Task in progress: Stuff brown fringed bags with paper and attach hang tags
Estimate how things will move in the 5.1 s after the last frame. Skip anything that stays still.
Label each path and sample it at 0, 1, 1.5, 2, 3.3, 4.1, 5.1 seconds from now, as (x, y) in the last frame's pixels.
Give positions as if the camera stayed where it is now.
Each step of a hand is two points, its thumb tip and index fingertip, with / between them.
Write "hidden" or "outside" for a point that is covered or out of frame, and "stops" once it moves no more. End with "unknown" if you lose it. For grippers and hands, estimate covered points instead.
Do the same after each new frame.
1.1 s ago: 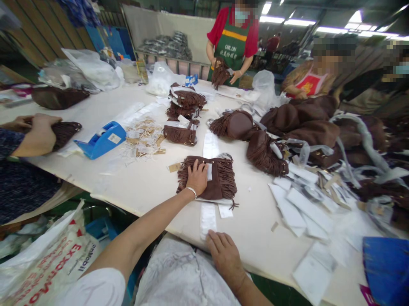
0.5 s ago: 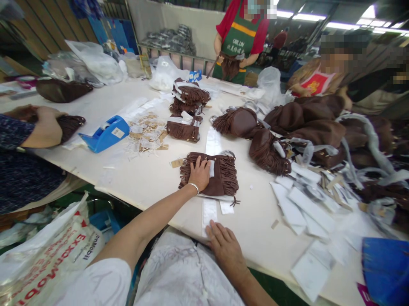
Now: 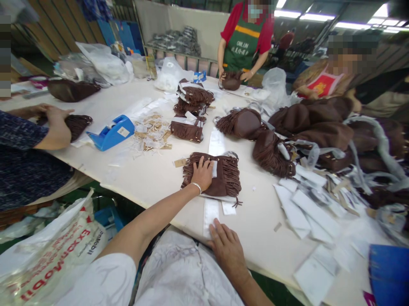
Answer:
translucent white paper strip: hidden hidden hidden hidden (209, 201) (207, 216) (207, 182)
right hand: (211, 240)/(210, 226) (224, 224)/(214, 218) unknown

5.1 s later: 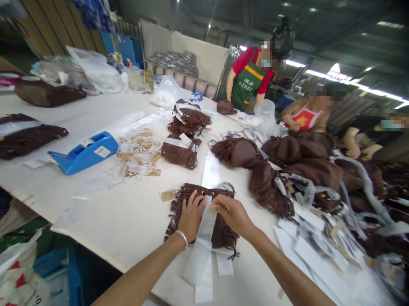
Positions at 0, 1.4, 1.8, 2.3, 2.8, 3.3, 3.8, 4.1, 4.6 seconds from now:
translucent white paper strip: (202, 238) (203, 230) (203, 231) (204, 226) (205, 224) (208, 211) stops
left hand: (200, 211)/(208, 199) (206, 216)/(211, 208) (205, 217)/(211, 208) (206, 218)/(211, 210) (205, 218)/(212, 209) (201, 212)/(212, 204) stops
right hand: (214, 206)/(214, 209) (210, 195)/(211, 195) (213, 261)/(201, 245) outside (224, 266)/(223, 270) (216, 180)/(215, 175) (217, 177)/(218, 178) (217, 171)/(219, 169) (213, 172)/(214, 168)

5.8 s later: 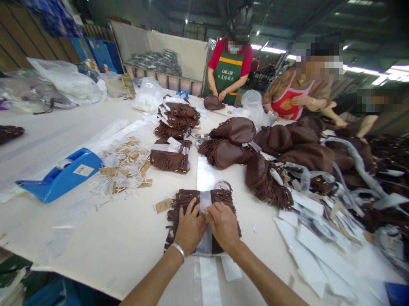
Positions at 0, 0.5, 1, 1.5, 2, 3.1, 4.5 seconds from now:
left hand: (205, 219)/(208, 213) (202, 218)/(205, 208) (201, 219)/(205, 207) (200, 220)/(206, 210) (199, 218)/(202, 208) (199, 218)/(205, 209) (198, 212)/(204, 209)
right hand: (208, 212)/(207, 214) (208, 219)/(206, 221) (207, 222)/(205, 222) (207, 223)/(206, 223) (208, 223)/(206, 222) (209, 222)/(206, 222) (203, 229)/(202, 228)

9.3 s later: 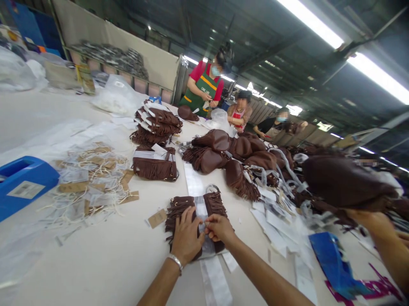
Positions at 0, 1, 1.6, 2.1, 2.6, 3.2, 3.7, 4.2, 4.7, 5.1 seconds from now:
brown fringed bag with hang tag: (199, 224) (199, 224) (199, 224) (199, 224) (199, 224) (204, 224) (203, 228) (206, 226) (209, 226) (215, 229)
translucent white paper strip: (203, 223) (203, 224) (205, 223) (206, 222) (205, 226) (209, 213) (207, 217) (209, 214) (211, 214) (219, 216)
left hand: (200, 232)/(202, 226) (200, 234)/(202, 228) (199, 235)/(203, 227) (199, 235)/(204, 229) (203, 235)/(207, 226) (200, 207)/(202, 201) (205, 202)/(196, 201) (208, 202)/(205, 202) (210, 210)/(210, 211) (214, 222)/(214, 223)
right hand: (205, 224)/(206, 223) (197, 224)/(202, 226) (199, 219)/(202, 225) (208, 229)/(210, 230) (217, 242)/(218, 234) (207, 194)/(205, 191) (214, 201)/(207, 193) (216, 191)/(211, 193) (220, 196)/(215, 197) (226, 199)/(219, 202)

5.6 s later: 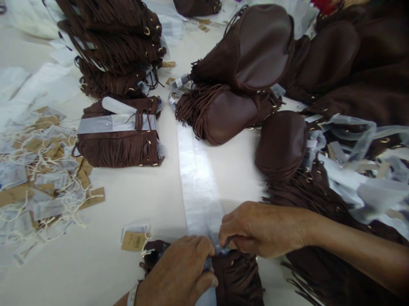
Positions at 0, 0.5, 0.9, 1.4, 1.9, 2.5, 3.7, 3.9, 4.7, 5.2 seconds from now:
brown fringed bag with hang tag: (211, 282) (212, 270) (211, 281) (209, 305) outside outside (135, 271) (141, 253) (137, 258) (142, 252)
translucent white paper strip: (208, 293) (211, 287) (213, 283) outside outside outside (96, 275) (119, 252) (109, 262) (116, 260)
left hand: (210, 280)/(215, 262) (204, 280)/(210, 266) (211, 280)/(217, 267) (218, 284)/(219, 270) (168, 286)/(173, 260) outside/(120, 291) (211, 291)/(220, 285) unknown
right hand: (240, 244)/(226, 253) (234, 259)/(240, 267) (244, 300)/(238, 275) outside/(248, 275) outside/(212, 247) outside (135, 299)/(163, 251) (146, 259)/(162, 234) (117, 261)/(100, 244) (117, 264)/(97, 249)

